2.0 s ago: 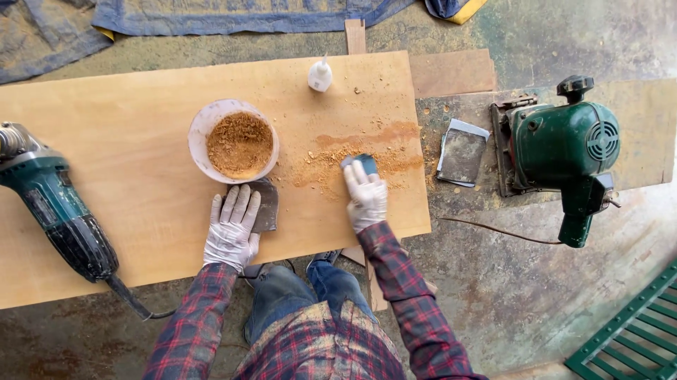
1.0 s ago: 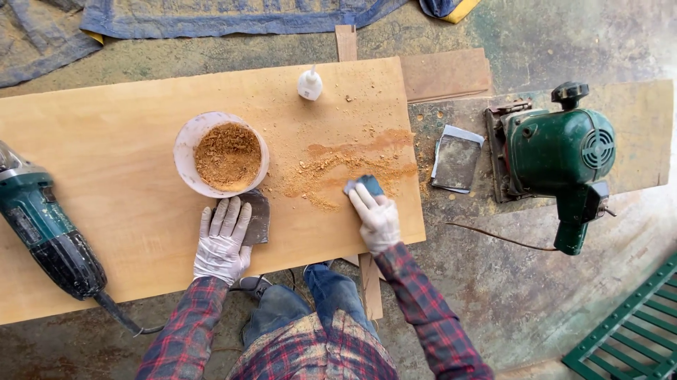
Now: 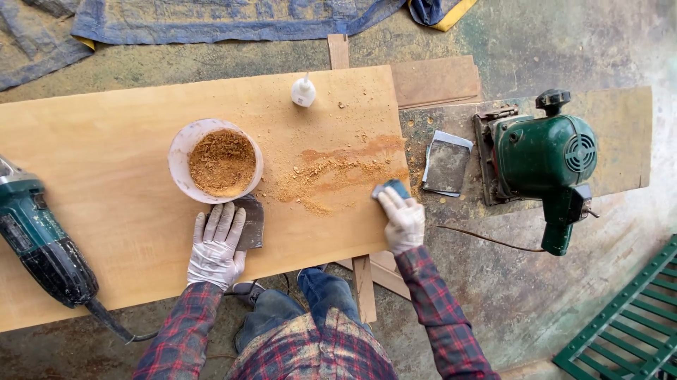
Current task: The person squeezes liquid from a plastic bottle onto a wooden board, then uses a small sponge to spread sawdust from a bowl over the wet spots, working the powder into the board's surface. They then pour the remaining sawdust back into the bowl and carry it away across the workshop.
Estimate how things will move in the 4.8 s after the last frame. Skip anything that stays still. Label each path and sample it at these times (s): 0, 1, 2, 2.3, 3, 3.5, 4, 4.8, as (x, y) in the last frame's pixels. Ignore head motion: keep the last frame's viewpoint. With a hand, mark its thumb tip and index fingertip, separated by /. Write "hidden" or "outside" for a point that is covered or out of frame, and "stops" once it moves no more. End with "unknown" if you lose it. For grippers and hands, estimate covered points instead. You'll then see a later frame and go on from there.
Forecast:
small blue sanding pad: (391, 190) (405, 184) (314, 187) (297, 213) (321, 189) (339, 158) (360, 165) (377, 177)
left hand: (242, 246)/(241, 210) (240, 245)/(238, 210) (204, 259)/(192, 223) (208, 256)/(197, 220) (230, 261)/(237, 222) stops
right hand: (391, 202)/(377, 186) (403, 192)/(395, 179) (318, 207)/(297, 188) (316, 231)/(294, 210) (325, 207)/(300, 191) (338, 174)/(327, 156) (367, 178)/(357, 171) (376, 195)/(368, 179)

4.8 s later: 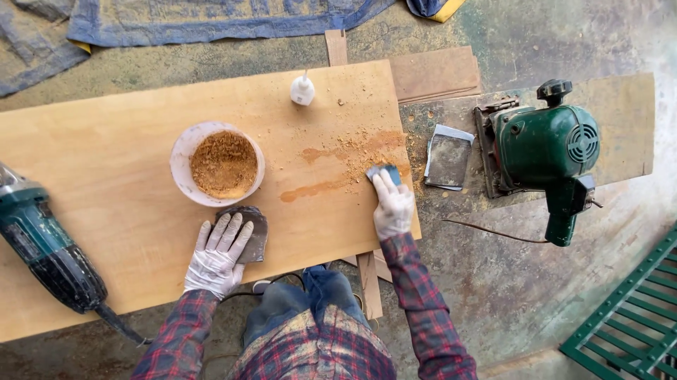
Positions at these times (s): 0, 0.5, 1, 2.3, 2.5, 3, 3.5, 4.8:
small blue sanding pad: (384, 174) (401, 189) (407, 180) (406, 175) (409, 164) (383, 188) (395, 170) (409, 187)
right hand: (383, 192)/(375, 176) (398, 209)/(387, 194) (407, 190)/(398, 178) (408, 187)/(398, 171) (401, 173)/(394, 166) (385, 199)/(380, 184) (398, 187)/(386, 169) (404, 200)/(396, 185)

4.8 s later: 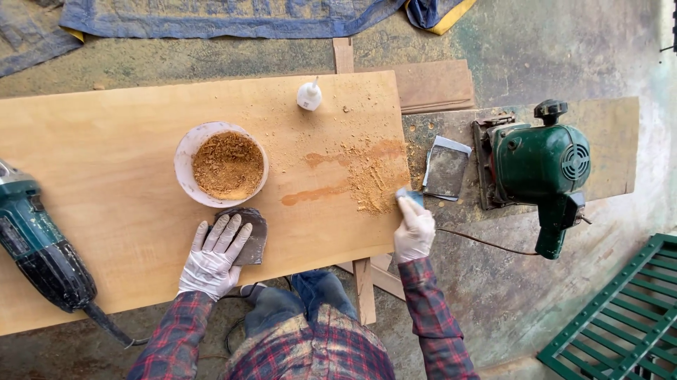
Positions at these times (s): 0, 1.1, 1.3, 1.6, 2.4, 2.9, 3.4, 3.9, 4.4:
small blue sanding pad: (410, 197) (399, 166) (358, 179) (386, 184) (384, 186) (394, 207) (364, 193) (354, 198) (285, 218)
right hand: (405, 211)/(398, 195) (397, 182)/(387, 166) (363, 195)/(350, 178) (381, 194)/(377, 176) (383, 197)/(376, 184) (393, 216)/(386, 202) (370, 210)/(358, 194) (349, 219)/(335, 204) (293, 236)/(274, 218)

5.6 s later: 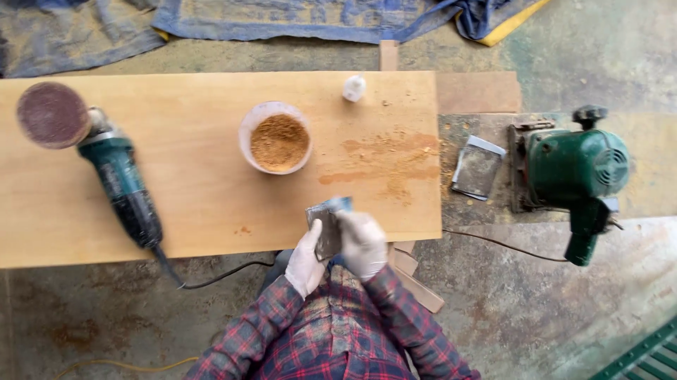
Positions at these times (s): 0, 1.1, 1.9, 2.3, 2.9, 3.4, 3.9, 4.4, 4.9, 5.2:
plastic bowl of sawdust: (275, 138) (485, 149) (492, 170) (497, 173) (505, 180) (514, 176) (516, 177) (519, 178) (507, 168) (512, 166)
small blue sanding pad: (338, 205) hidden hidden hidden hidden hidden hidden (411, 203) (422, 215) (457, 184)
dark gray sandpaper piece: (325, 230) (282, 161) (473, 165) (350, 179) (299, 147) (423, 151) (468, 178) (392, 220) (398, 225) (442, 181)
left hand: (318, 224)/(332, 215) (289, 167)/(282, 147) (471, 178)/(471, 164) (367, 189)/(361, 170) (321, 158)/(310, 136) (404, 157)/(408, 138) (447, 197)/(462, 171) (392, 213)/(402, 208) (400, 219)/(395, 203) (438, 184)/(436, 162)
right hand: (343, 225)/(337, 216) (471, 185)/(485, 186) (488, 200)/(493, 206) (489, 203)/(494, 210) (488, 213)/(504, 215) (493, 210)/(506, 211) (492, 200)/(500, 198) (393, 245)/(408, 212) (483, 199)/(496, 190) (491, 200)/(497, 195)

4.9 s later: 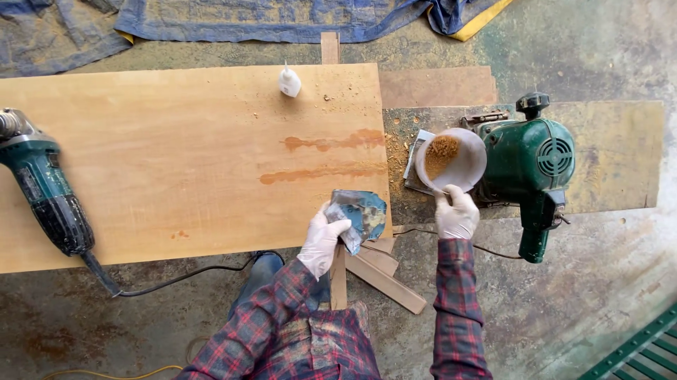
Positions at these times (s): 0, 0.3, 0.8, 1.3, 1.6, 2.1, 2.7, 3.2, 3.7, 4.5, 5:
plastic bowl of sawdust: (451, 160) (449, 159) (483, 210) (488, 226) (490, 228) (487, 231) (459, 201) (446, 164) (445, 170) (445, 170) (453, 169)
small white glue bottle: (289, 82) (289, 82) (289, 82) (289, 82) (289, 82) (289, 82) (289, 82) (289, 82) (289, 82) (475, 200) (456, 181)
small blue sanding pad: (365, 214) (395, 181) (417, 188) (430, 182) (427, 181) (421, 178) (413, 175) (413, 182) (413, 191) stops
dark gray sandpaper piece: (344, 225) (385, 178) (418, 173) (430, 164) (430, 159) (435, 181) (418, 160) (413, 168) (407, 177) stops
gray sandpaper sheet with light blue edges: (417, 161) (417, 161) (417, 161) (417, 161) (439, 158) (445, 177) (425, 155) (415, 150) stops
left hand: (344, 219)/(341, 203) (381, 181)/(379, 158) (420, 167)/(415, 159) (425, 157)/(424, 151) (419, 156)/(424, 153) (430, 180)/(435, 179) (411, 158)/(410, 152) (416, 162)/(407, 141) (222, 193)/(199, 175) (230, 206)/(203, 188) (423, 202)/(445, 168)
right hand: (433, 195)/(447, 185) (437, 195)/(442, 190) (461, 245)/(466, 241) (459, 260)/(471, 255) (460, 261)/(472, 256) (459, 264)/(471, 259) (441, 231)/(446, 229) (431, 199)/(444, 185) (305, 130)/(330, 94) (467, 204)/(488, 199) (452, 189)/(457, 172)

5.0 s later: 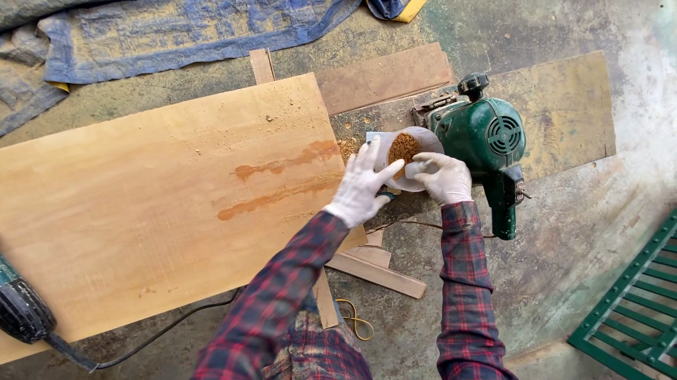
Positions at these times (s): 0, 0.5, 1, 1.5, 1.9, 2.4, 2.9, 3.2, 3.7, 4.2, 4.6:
plastic bowl of sawdust: (409, 157) (393, 132) (246, 214) (228, 237) (224, 245) (123, 321) outside outside outside outside outside
small white glue bottle: (416, 169) (400, 141) (256, 218) (241, 238) (235, 246) (138, 319) outside outside outside outside outside
small blue sanding pad: (376, 187) (376, 187) (376, 187) (370, 185) (374, 186) (68, 351) outside outside outside outside outside
dark gray sandpaper piece: (367, 174) (367, 174) (367, 174) (368, 169) (370, 169) (23, 357) outside outside outside outside outside
gray sandpaper sheet with light blue edges: (376, 140) (376, 140) (376, 140) (376, 151) (374, 151) (91, 317) hidden hidden hidden hidden hidden
left hand: (386, 197)/(399, 158) (372, 172)/(361, 165) (254, 250)/(241, 249) (242, 271)/(227, 269) (238, 278)/(222, 278) (154, 345)/(132, 355) outside outside outside outside outside
right hand: (415, 176)/(417, 159) (446, 186)/(451, 177) (372, 180)/(410, 158) (374, 178)/(383, 149) (379, 172)/(388, 150) (137, 284)/(115, 276) outside outside outside outside outside

